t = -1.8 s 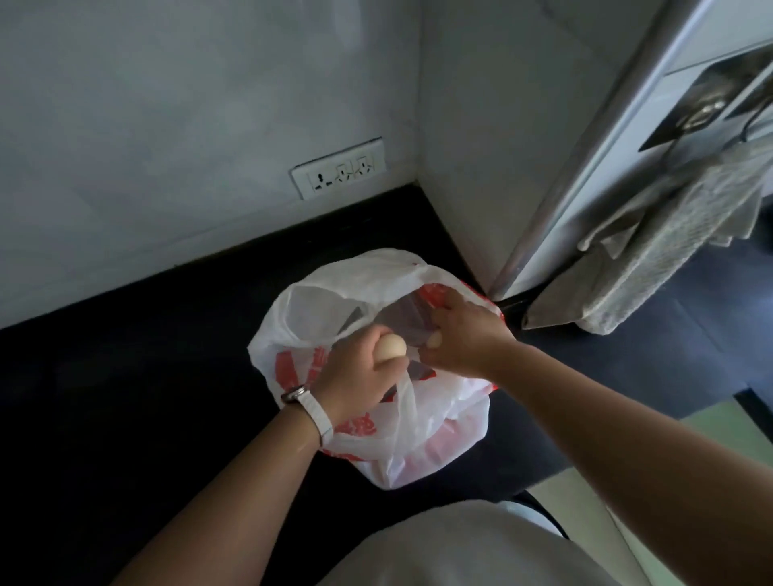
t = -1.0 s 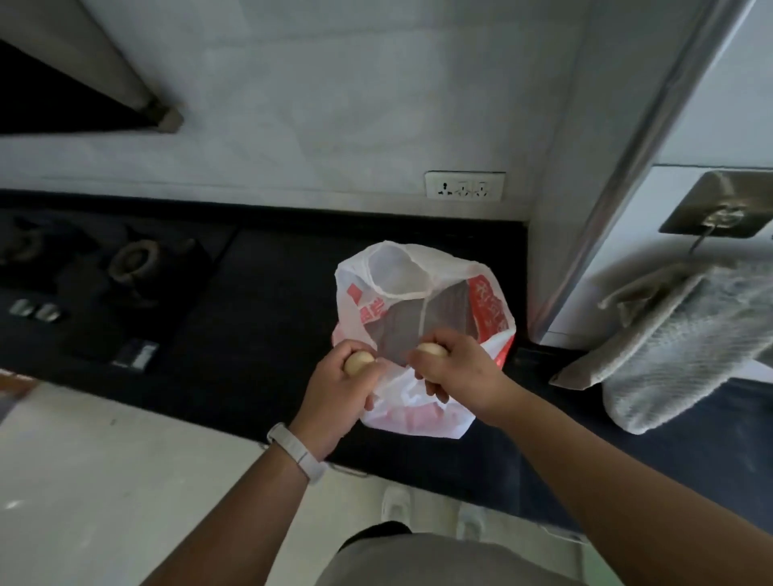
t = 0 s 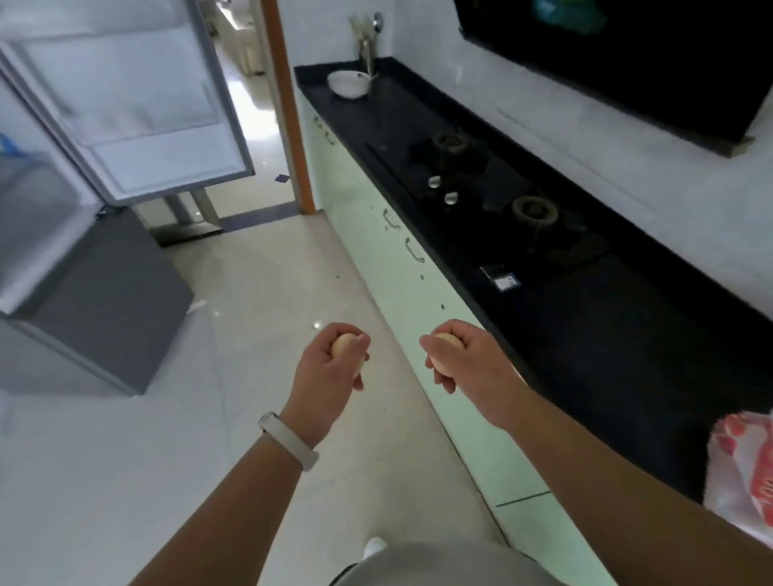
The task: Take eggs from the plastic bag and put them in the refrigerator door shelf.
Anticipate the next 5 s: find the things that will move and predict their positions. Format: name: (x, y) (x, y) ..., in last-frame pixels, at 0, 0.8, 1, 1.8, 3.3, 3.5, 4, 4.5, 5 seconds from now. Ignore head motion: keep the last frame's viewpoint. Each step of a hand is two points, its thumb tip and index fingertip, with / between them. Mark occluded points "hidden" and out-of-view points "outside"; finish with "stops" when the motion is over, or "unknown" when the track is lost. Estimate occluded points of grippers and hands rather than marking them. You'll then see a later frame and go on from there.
light brown egg: (345, 347) (157, 277) (157, 217) (75, 164) (112, 61) (122, 57) (132, 63) (143, 84) (157, 105)
light brown egg: (446, 348) (255, 251) (249, 207) (180, 164) (171, 83) (177, 81) (178, 88) (180, 111) (185, 118)
left hand: (362, 339)/(366, 345) (176, 279)/(183, 281) (171, 224)/(182, 225) (96, 175)/(103, 175) (117, 64)/(124, 74) (123, 60)/(136, 74) (144, 80)/(135, 81) (154, 103)/(152, 98) (164, 119)/(164, 120)
right hand: (422, 341)/(431, 355) (230, 244)/(241, 250) (226, 198)/(236, 205) (155, 155)/(164, 163) (156, 68)/(158, 75) (166, 68)/(164, 72) (165, 80)/(172, 84) (172, 104)/(180, 106) (177, 113)/(183, 112)

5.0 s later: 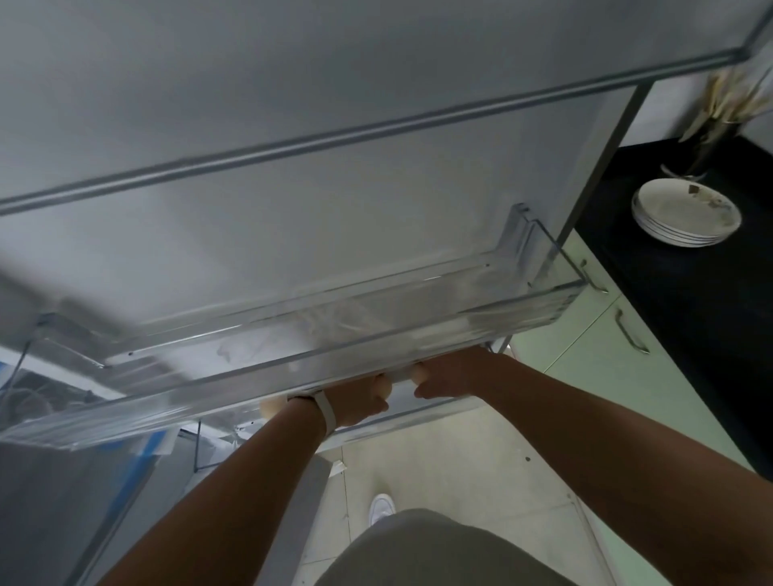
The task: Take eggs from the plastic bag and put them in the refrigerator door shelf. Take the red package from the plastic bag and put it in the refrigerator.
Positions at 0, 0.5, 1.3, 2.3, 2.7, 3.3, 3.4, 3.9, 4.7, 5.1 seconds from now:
light brown egg: (382, 387) (375, 383) hidden (386, 443) hidden hidden hidden hidden hidden hidden
light brown egg: (418, 375) (421, 370) (432, 367) (432, 367) (432, 367) hidden hidden hidden hidden hidden
left hand: (387, 399)/(380, 382) (380, 384)/(375, 369) (444, 445)/(435, 403) outside outside unknown
right hand: (416, 391)/(419, 370) (425, 376)/(429, 367) (502, 415)/(493, 379) outside unknown

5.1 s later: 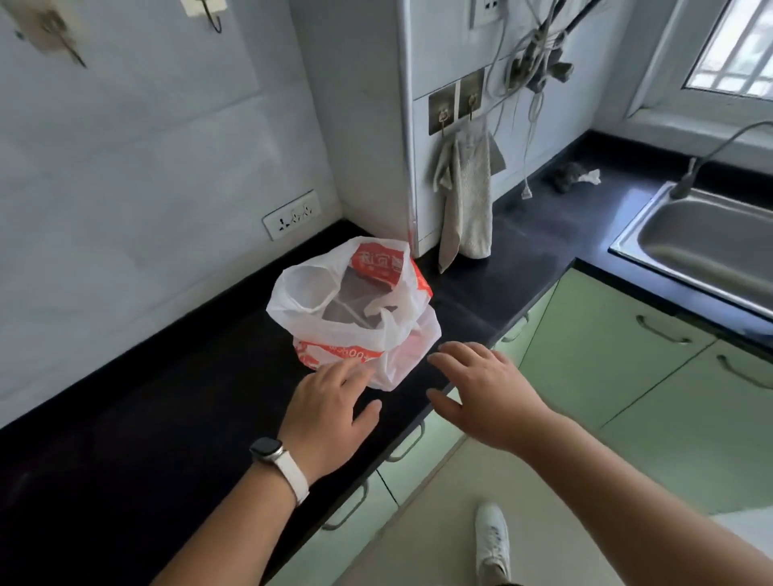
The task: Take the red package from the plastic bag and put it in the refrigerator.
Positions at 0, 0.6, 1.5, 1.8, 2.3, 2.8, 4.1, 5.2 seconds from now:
red food package: hidden hidden (367, 329) (383, 323) (376, 315) (355, 280) (384, 257) hidden
left hand: (376, 404)/(371, 377) (399, 302)/(385, 291) (367, 329)/(374, 332) (378, 329)/(375, 338) (357, 317)/(355, 325) (333, 282)/(333, 290) (381, 263)/(368, 259) unknown
right hand: (427, 390)/(427, 356) (436, 309)/(425, 287) (419, 353)/(393, 319) (416, 349)/(405, 329) (418, 336)/(408, 336) (415, 319)/(409, 316) (392, 255)/(365, 221) unknown

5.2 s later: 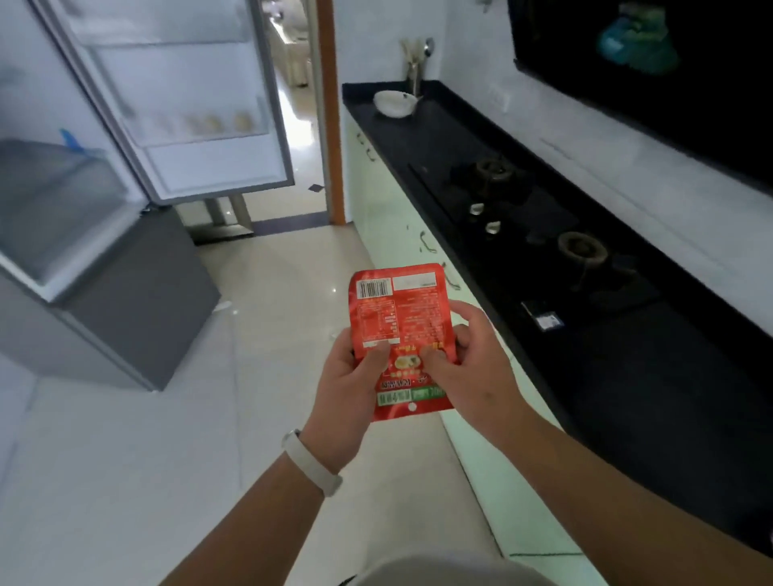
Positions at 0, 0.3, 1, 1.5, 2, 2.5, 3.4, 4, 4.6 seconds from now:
red food package: (403, 342) (305, 326) (288, 193) (252, 169) (157, 163) (60, 155) outside (2, 162) (8, 174)
left hand: (386, 341)/(388, 326) (283, 329)/(287, 316) (277, 192)/(276, 189) (239, 167)/(238, 163) (145, 164)/(147, 164) (53, 162)/(48, 155) outside (15, 168)/(8, 162) (27, 182)/outside
right hand: (415, 345)/(437, 307) (317, 327)/(331, 290) (297, 191)/(302, 165) (262, 167)/(263, 147) (166, 159)/(163, 137) (69, 151)/(59, 127) outside (8, 164)/(7, 161) (33, 180)/(20, 170)

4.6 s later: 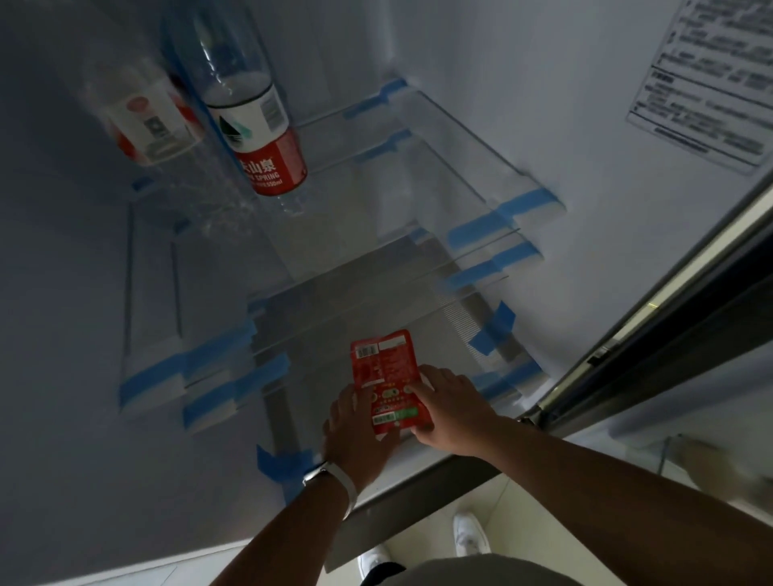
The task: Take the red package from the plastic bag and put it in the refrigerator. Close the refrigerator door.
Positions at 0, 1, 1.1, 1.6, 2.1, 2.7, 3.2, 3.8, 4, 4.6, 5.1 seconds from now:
red food package: (390, 382) (372, 328) stops
left hand: (401, 422)/(373, 382) (384, 362)/(362, 341) (382, 364)/(363, 340) (377, 404)/(362, 373) (393, 471)/(375, 424) outside outside unknown
right hand: (408, 429)/(408, 384) (388, 359)/(386, 332) (388, 361)/(385, 332) (392, 378)/(392, 352) (436, 447)/(426, 398) outside outside unknown

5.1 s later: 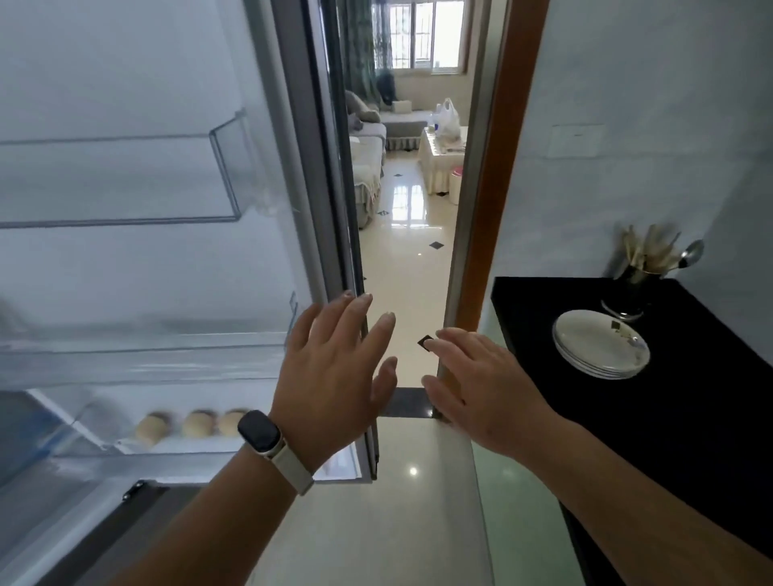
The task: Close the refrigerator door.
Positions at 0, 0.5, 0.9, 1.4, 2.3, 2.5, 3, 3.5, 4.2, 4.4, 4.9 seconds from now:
gray refrigerator door: (163, 242) (163, 242) (156, 261) (146, 297) outside outside outside outside outside outside outside
left hand: (385, 362)/(377, 320) (359, 317)/(344, 284) (339, 342)/(332, 284) (320, 404)/(302, 349) outside unknown
right hand: (426, 376)/(425, 342) (368, 299)/(363, 248) (352, 273)/(348, 220) (312, 351)/(309, 290) outside outside unknown

